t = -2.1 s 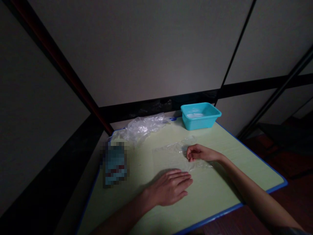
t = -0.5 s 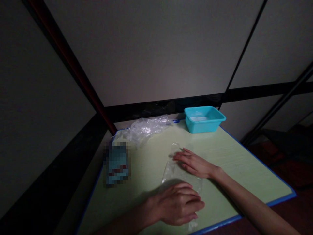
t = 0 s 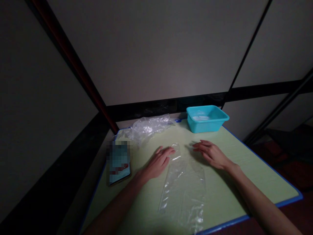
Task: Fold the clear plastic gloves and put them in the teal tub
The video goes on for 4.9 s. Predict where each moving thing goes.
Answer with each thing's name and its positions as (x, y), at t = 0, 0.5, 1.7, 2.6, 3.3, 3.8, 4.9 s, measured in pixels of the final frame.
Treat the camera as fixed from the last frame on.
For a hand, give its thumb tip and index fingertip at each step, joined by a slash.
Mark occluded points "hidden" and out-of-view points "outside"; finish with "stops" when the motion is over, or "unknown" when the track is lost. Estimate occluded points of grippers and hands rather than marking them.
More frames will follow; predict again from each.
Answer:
clear plastic glove: (184, 183) (181, 174) (186, 171) (186, 171) (187, 172) (188, 172) (185, 175)
left hand: (169, 157)/(177, 151) (165, 155)/(170, 151) (180, 184)/(181, 161) (189, 187)/(182, 163) (168, 157)/(177, 154) (169, 146)/(184, 155) (172, 145)/(185, 156)
right hand: (201, 153)/(193, 151) (200, 150)/(192, 145) (195, 150)/(190, 141) (195, 151)/(189, 143) (198, 143)/(194, 148) (192, 146)/(197, 159) (213, 205)/(206, 200)

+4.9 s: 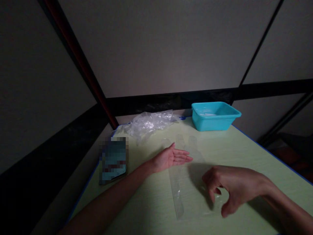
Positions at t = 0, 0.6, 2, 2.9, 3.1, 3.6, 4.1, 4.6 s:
clear plastic glove: (189, 178) (190, 176) (188, 171) (189, 154) (188, 153) (185, 149) (186, 155) (186, 155)
left hand: (174, 142)/(190, 155) (165, 135)/(183, 143) (176, 143)/(189, 155) (182, 156)/(191, 156) (179, 151)/(189, 152) (176, 146)/(185, 147) (178, 149)/(187, 149) (177, 148)/(185, 147)
right hand: (226, 218)/(216, 210) (233, 226)/(222, 216) (221, 194)/(221, 195) (212, 150)/(207, 151) (212, 155)/(201, 154) (200, 151)/(195, 158) (201, 150)/(196, 143) (200, 151)/(197, 134)

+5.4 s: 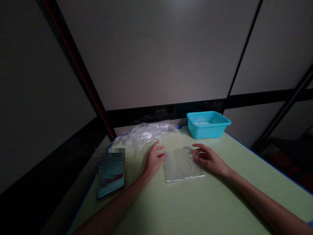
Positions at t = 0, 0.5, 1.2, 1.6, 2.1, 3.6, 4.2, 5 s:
left hand: (165, 155)/(160, 141) (164, 158)/(160, 141) (182, 173)/(181, 158) (185, 182)/(180, 160) (185, 184)/(179, 161) (161, 160)/(163, 147) (174, 165)/(173, 153) (176, 180)/(175, 158)
right hand: (195, 159)/(193, 147) (195, 158)/(192, 149) (189, 176)/(181, 159) (189, 190)/(181, 162) (190, 190)/(181, 162) (201, 158)/(193, 153) (186, 166)/(180, 156) (185, 172)/(181, 157)

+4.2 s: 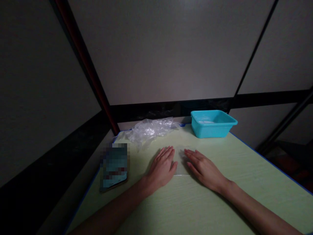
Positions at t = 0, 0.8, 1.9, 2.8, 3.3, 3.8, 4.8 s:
clear plastic glove: (180, 161) (181, 162) (186, 163) (185, 164) (184, 163) (183, 163) (191, 164)
left hand: (176, 162)/(175, 151) (178, 177)/(178, 156) (169, 173)/(171, 150) (173, 187)/(178, 175) (174, 186)/(172, 181) (178, 187)/(176, 177) (176, 168)/(174, 171)
right hand: (188, 164)/(183, 153) (187, 170)/(184, 154) (205, 171)/(197, 149) (207, 168)/(204, 167) (206, 171)/(211, 178) (206, 169)/(201, 171) (209, 157)/(210, 161)

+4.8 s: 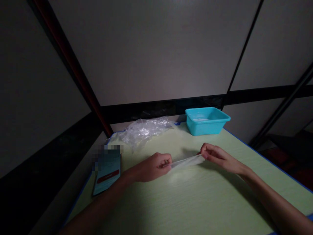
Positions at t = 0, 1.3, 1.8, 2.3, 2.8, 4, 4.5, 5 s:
clear plastic glove: (187, 163) (179, 174) (187, 167) (187, 167) (186, 179) (179, 176) (176, 176) (176, 176)
left hand: (171, 168)/(169, 171) (163, 153)/(162, 153) (163, 153)/(162, 153) (161, 154)/(161, 153) (162, 154)/(162, 154) (180, 172)/(176, 152) (177, 175)/(172, 154) (162, 157)/(164, 149)
right hand: (203, 154)/(205, 159) (197, 158)/(197, 162) (206, 158)/(208, 163) (210, 175)/(214, 177) (211, 190)/(188, 155) (179, 181)/(176, 155) stops

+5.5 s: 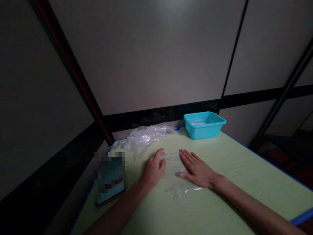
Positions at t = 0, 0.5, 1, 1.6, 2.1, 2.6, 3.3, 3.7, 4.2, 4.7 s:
clear plastic glove: (176, 176) (178, 174) (179, 176) (181, 176) (180, 174) (180, 173) (179, 174) (179, 175) (179, 174) (176, 162)
left hand: (163, 160)/(165, 151) (172, 167)/(172, 152) (179, 173)/(176, 156) (170, 164)/(169, 150) (163, 156)/(164, 152) (163, 157)/(163, 155) (165, 160)/(165, 159) (165, 161)/(166, 160) (163, 161)/(164, 159) (162, 157)/(161, 155)
right hand: (180, 176)/(179, 154) (181, 177)/(180, 155) (181, 175)/(179, 155) (188, 156)/(183, 151) (201, 174)/(199, 176) (208, 188)/(210, 190) (208, 188)/(199, 187) (203, 186)/(196, 184) (200, 178)/(192, 177) (192, 160)/(195, 167)

